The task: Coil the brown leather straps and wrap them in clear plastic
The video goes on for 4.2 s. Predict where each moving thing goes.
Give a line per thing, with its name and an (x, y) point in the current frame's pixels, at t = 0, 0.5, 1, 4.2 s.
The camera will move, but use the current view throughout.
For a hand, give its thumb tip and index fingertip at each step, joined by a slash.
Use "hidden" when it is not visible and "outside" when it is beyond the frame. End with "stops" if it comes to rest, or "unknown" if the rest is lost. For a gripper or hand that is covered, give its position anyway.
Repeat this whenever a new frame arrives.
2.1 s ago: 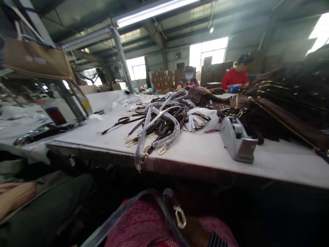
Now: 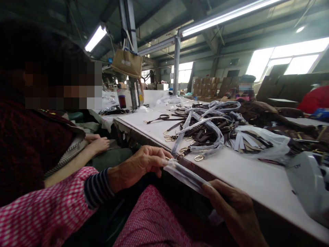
brown leather strap in clear plastic sleeve: (185, 176) (184, 186) (188, 185) (200, 214)
left hand: (170, 164)/(165, 167) (179, 177)/(168, 185) (178, 177)/(169, 188) (209, 230)/(197, 219)
right hand: (204, 185)/(206, 203) (199, 187)/(211, 212) (204, 183)/(214, 205) (210, 232)/(204, 231)

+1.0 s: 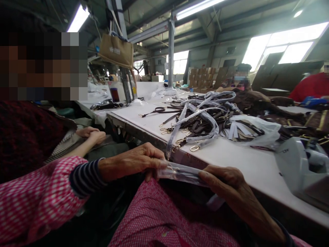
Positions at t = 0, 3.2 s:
brown leather strap in clear plastic sleeve: (182, 174) (195, 199)
left hand: (173, 167)/(164, 178) (203, 213)/(193, 204)
right hand: (199, 171)/(208, 191) (204, 216)/(199, 214)

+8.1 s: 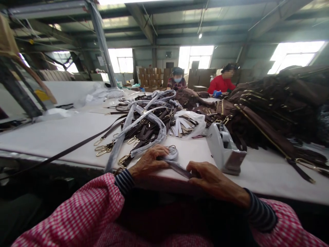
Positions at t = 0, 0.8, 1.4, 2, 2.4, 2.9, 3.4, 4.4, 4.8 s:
brown leather strap in clear plastic sleeve: (171, 156) (170, 160) (170, 161) (169, 155) (164, 148) (164, 130) (165, 130) (169, 134) (169, 134)
left hand: (170, 166)/(171, 160) (167, 169)/(169, 164) (166, 169)/(169, 164) (175, 162)/(174, 160) (171, 149)/(165, 152) (163, 124)/(166, 126) (163, 124)/(166, 124) (169, 128)/(171, 128) (169, 129)/(171, 128)
right hand: (192, 180)/(191, 178) (184, 156)/(178, 156) (177, 166)/(172, 159) (173, 162)/(171, 159) (183, 137)/(181, 140) (184, 126)/(185, 126) (192, 126)/(190, 127) (189, 149)/(194, 159) (181, 145)/(185, 154)

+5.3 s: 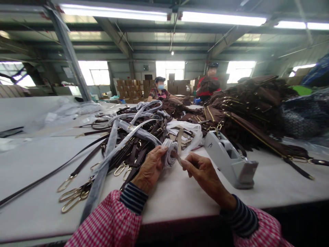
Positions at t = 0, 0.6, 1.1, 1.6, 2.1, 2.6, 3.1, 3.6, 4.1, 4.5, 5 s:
brown leather strap in clear plastic sleeve: (170, 153) (173, 155) (177, 156) (176, 165) (179, 166) (179, 165) (176, 163) (174, 163) (175, 164) stops
left hand: (170, 147)/(171, 146) (173, 150)/(174, 150) (180, 156)/(178, 160) (184, 167)/(182, 168) (181, 168)/(183, 169) (179, 167)/(181, 166) (178, 163)/(180, 153) (182, 162)/(180, 153) (183, 173)/(180, 171) (180, 172)/(182, 170) (183, 174)/(181, 170)
right hand: (181, 159)/(185, 169) (184, 157)/(185, 170) (185, 167)/(179, 170) (184, 172)/(180, 175) (183, 176)/(178, 177) (185, 173)/(183, 177) (181, 171)/(181, 173) (176, 170)/(182, 173) (177, 169)/(183, 172) (181, 169)/(180, 170) (183, 168)/(180, 173)

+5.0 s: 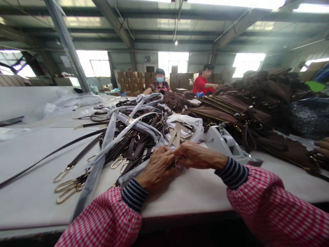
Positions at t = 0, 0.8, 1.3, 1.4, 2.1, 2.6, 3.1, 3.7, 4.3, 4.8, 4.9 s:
beige and white paper strip: hidden (175, 163) (175, 160) (174, 158) (183, 155) (182, 155) (180, 151) stops
piece of clear tape: hidden hidden hidden hidden hidden hidden hidden (251, 156) (263, 157) (258, 168) (252, 179)
left hand: (182, 169)/(180, 165) (181, 168)/(173, 169) (179, 160)/(173, 163) (178, 158)/(174, 160) (181, 159)/(180, 152) (182, 159)/(181, 153) (175, 156)/(175, 154) (174, 155)/(175, 153) (174, 155)/(175, 153) (174, 157)/(176, 155) (175, 157)/(176, 156)
right hand: (182, 163)/(179, 168) (183, 172)/(179, 177) (179, 161)/(176, 165) (178, 159)/(175, 162) (182, 157)/(179, 157) (181, 157)/(178, 155) (255, 181)/(245, 175) (251, 153)/(250, 159) (267, 161)/(265, 161) (256, 172)/(258, 181) (255, 179)/(259, 190)

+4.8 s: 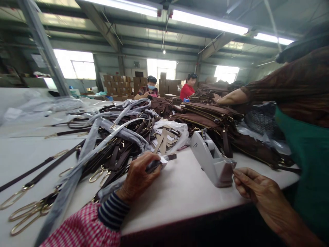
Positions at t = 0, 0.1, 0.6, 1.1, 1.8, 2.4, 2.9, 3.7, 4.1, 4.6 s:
piece of clear tape: (232, 169) (228, 179) (174, 163) (172, 158) (164, 161) (163, 163) (162, 164) stops
right hand: (231, 173)/(233, 181) (230, 179)/(235, 189) (175, 163)/(180, 173) (172, 156)/(177, 167) (163, 162)/(169, 174) (162, 162)/(168, 173) (160, 164)/(166, 173) stops

